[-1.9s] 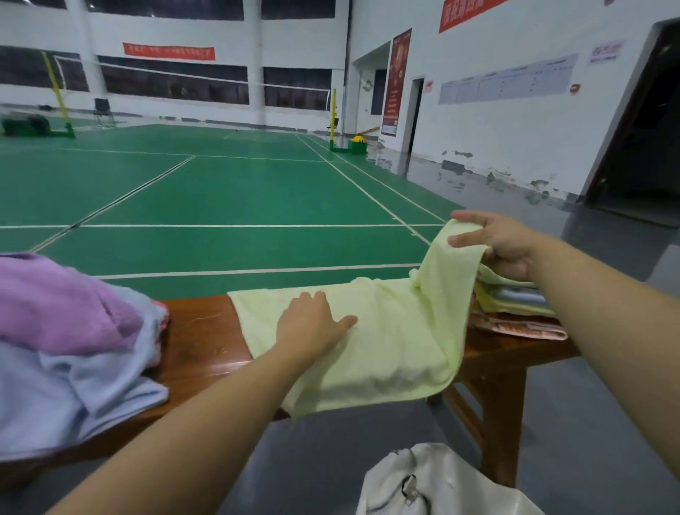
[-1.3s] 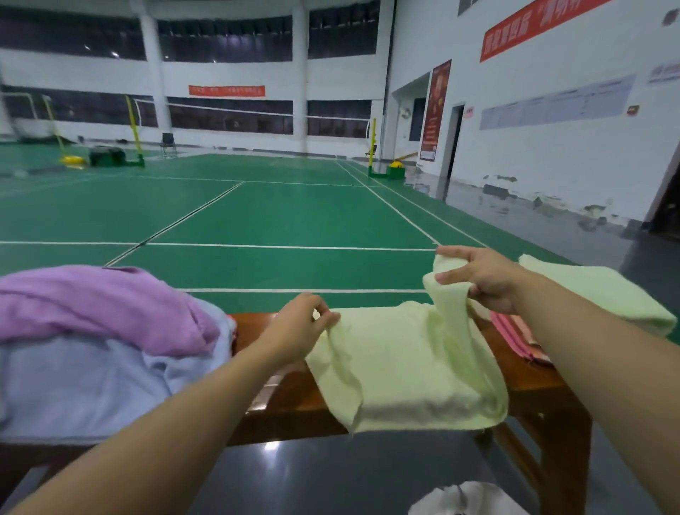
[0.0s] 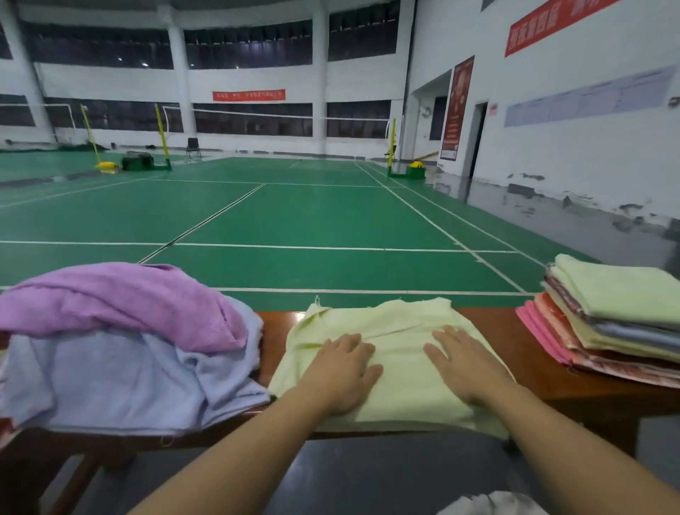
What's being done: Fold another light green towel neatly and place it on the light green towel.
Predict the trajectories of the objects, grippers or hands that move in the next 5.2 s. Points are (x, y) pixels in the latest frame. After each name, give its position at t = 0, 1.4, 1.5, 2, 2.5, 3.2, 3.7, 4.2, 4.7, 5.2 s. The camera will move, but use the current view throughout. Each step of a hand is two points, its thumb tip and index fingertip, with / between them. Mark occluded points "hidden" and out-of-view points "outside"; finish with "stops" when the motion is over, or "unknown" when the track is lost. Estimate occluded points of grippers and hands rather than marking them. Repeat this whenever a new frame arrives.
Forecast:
light green towel: (397, 363) (393, 370) (393, 372) (381, 375) (414, 380) (415, 359) (415, 355) (412, 358) stops
left hand: (378, 362)/(372, 341) (316, 319)/(311, 311) (314, 320)/(309, 310) (294, 326)/(298, 314) (321, 321)/(319, 329) (314, 352)/(304, 356) (286, 364)/(305, 380) (261, 373)/(292, 397) (305, 334)/(308, 325) (292, 325)/(290, 337)
right hand: (428, 343)/(434, 329) (349, 271)/(354, 280) (340, 262)/(345, 269) (328, 270)/(321, 282) (328, 330)/(336, 342) (320, 361)/(316, 353) (326, 361)/(317, 354) (321, 368)/(315, 351) (313, 356)/(313, 357) (307, 352)/(302, 359)

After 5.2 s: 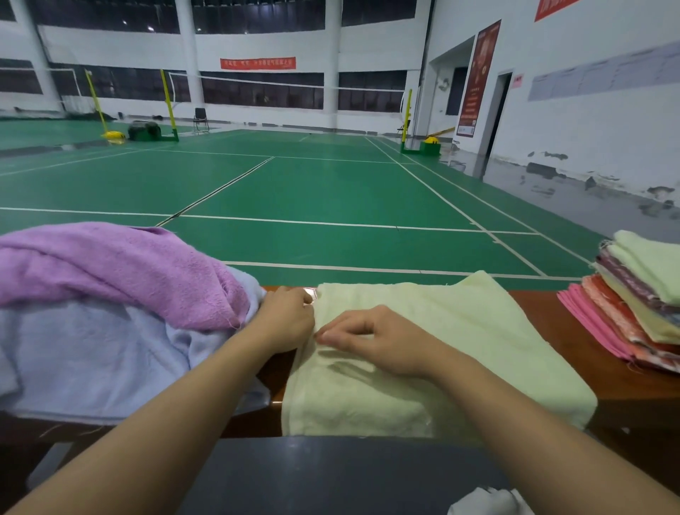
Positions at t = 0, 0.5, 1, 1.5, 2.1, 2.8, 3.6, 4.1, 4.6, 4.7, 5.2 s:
light green towel: (446, 348) (428, 355) (417, 353) (403, 340) (396, 270) (403, 266) (400, 334) (423, 330) (458, 328) (448, 328) (380, 328)
left hand: (305, 304)/(303, 317) (336, 307)/(314, 313) (319, 281)/(311, 278) (305, 258)/(302, 252) (288, 211)/(283, 194) (296, 202)/(286, 179) (314, 304)/(300, 275) (428, 324)/(412, 298) (445, 288)/(432, 273) (417, 268)/(406, 260) (319, 258)/(305, 284)
right hand: (325, 337)/(319, 344) (511, 337)/(533, 334) (503, 319)/(514, 315) (496, 280)/(490, 273) (519, 227)/(535, 199) (539, 212)/(546, 196) (480, 320)/(485, 280) (495, 315)/(486, 301) (512, 275)/(508, 253) (496, 271)/(492, 244) (356, 263)/(361, 249)

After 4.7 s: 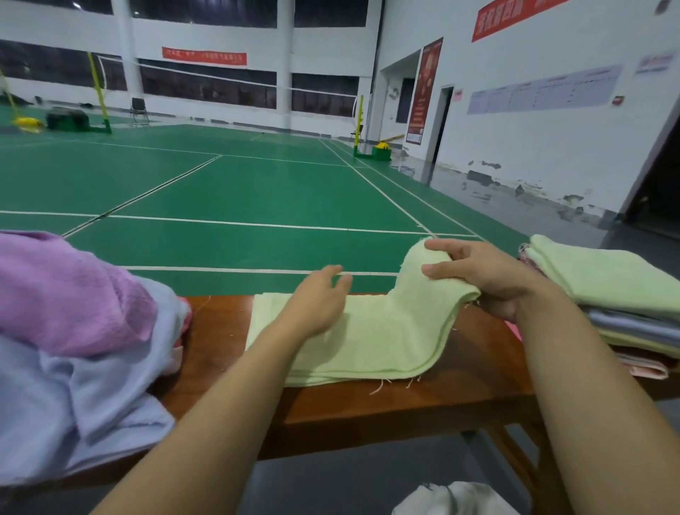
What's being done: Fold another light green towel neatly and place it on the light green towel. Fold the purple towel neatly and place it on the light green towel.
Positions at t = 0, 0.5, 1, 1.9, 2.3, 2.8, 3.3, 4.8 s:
light green towel: (380, 334) (309, 339) (333, 323) (611, 259) (594, 266) (617, 260) stops
purple towel: (66, 294) (66, 294) (66, 294) (66, 294) (66, 294) (66, 294) (66, 294) (281, 309)
left hand: (349, 274)/(341, 265) (247, 265)/(233, 294) (315, 285)/(292, 286) (567, 244)/(552, 241) (566, 257)/(541, 248) (391, 193)/(374, 172) outside (321, 209)/(288, 221)
right hand: (423, 276)/(422, 249) (282, 271)/(291, 255) (358, 301)/(379, 310) (623, 239)/(631, 254) (590, 252)/(580, 250) (419, 198)/(415, 177) (43, 235)/(77, 244) (351, 203)/(357, 187)

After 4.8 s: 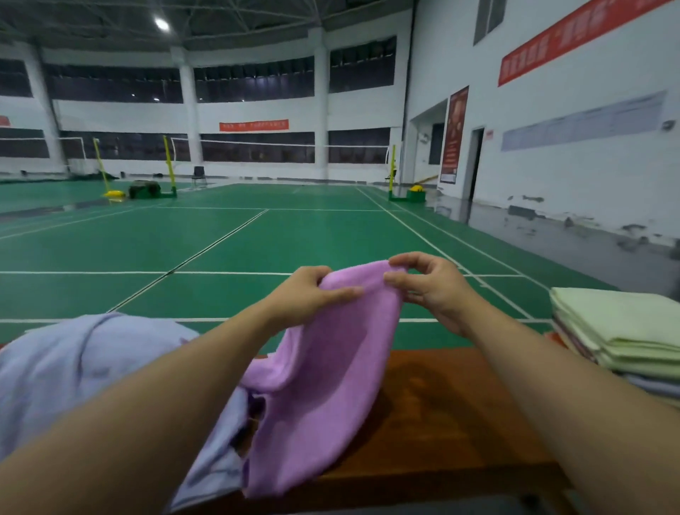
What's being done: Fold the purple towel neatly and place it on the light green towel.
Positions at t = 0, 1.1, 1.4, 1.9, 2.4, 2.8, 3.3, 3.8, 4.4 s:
purple towel: (329, 372) (343, 315) (391, 275) (379, 397) (395, 432) stops
left hand: (359, 286)/(333, 296) (305, 232)/(297, 246) (308, 212)/(301, 227) (295, 424)/(276, 409) (378, 373)/(370, 376) (421, 402)/(403, 372) stops
right hand: (384, 280)/(389, 265) (425, 253)/(453, 276) (440, 226)/(475, 247) (455, 431)/(504, 457) (496, 363)/(516, 369) (491, 363)/(517, 383) (489, 375)/(492, 366) (524, 410)/(564, 426) (504, 371)/(536, 382)

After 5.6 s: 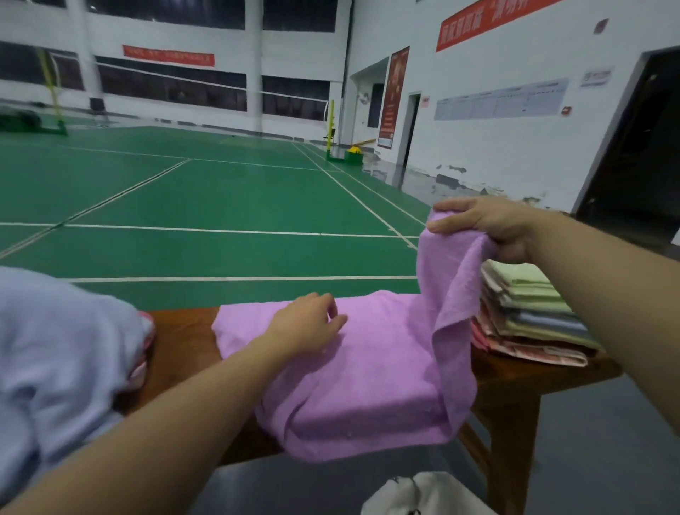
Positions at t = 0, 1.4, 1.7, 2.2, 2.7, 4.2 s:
purple towel: (372, 366) (285, 389) (293, 390) (296, 389) (291, 406) (296, 382)
left hand: (344, 314)/(331, 319) (218, 341)/(170, 369) (235, 378)/(177, 408) (225, 435)/(219, 424) (180, 449)/(176, 481) (246, 354)/(248, 337)
right hand: (429, 229)/(426, 212) (269, 276)/(268, 293) (293, 312)/(288, 338) (292, 351)/(286, 370) (303, 364)/(304, 379) (328, 339)/(326, 337)

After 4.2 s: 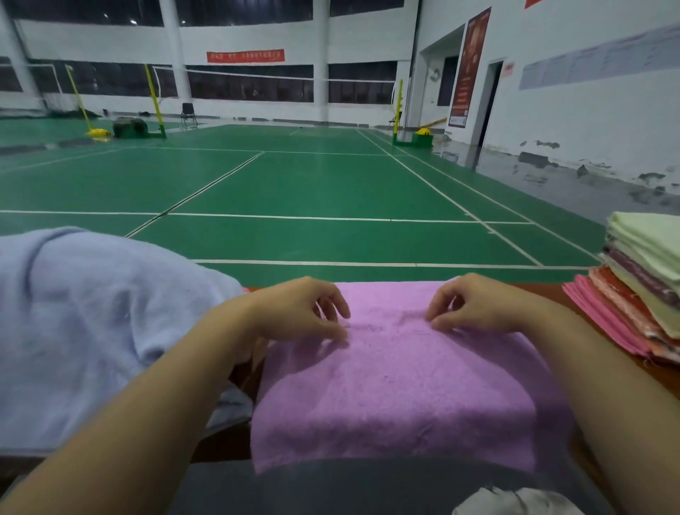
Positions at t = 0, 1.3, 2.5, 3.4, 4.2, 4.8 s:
purple towel: (398, 372) (389, 356) (398, 337) (446, 331) (380, 328) (394, 310)
left hand: (346, 337)/(346, 319) (298, 311)/(292, 307) (341, 294)/(329, 302) (461, 330)/(443, 301) (329, 276)/(301, 308) (370, 273)/(349, 275)
right hand: (431, 327)/(429, 324) (466, 308)/(469, 313) (490, 289)/(515, 319) (524, 298)/(541, 283) (414, 265)/(424, 285) (422, 278)/(434, 282)

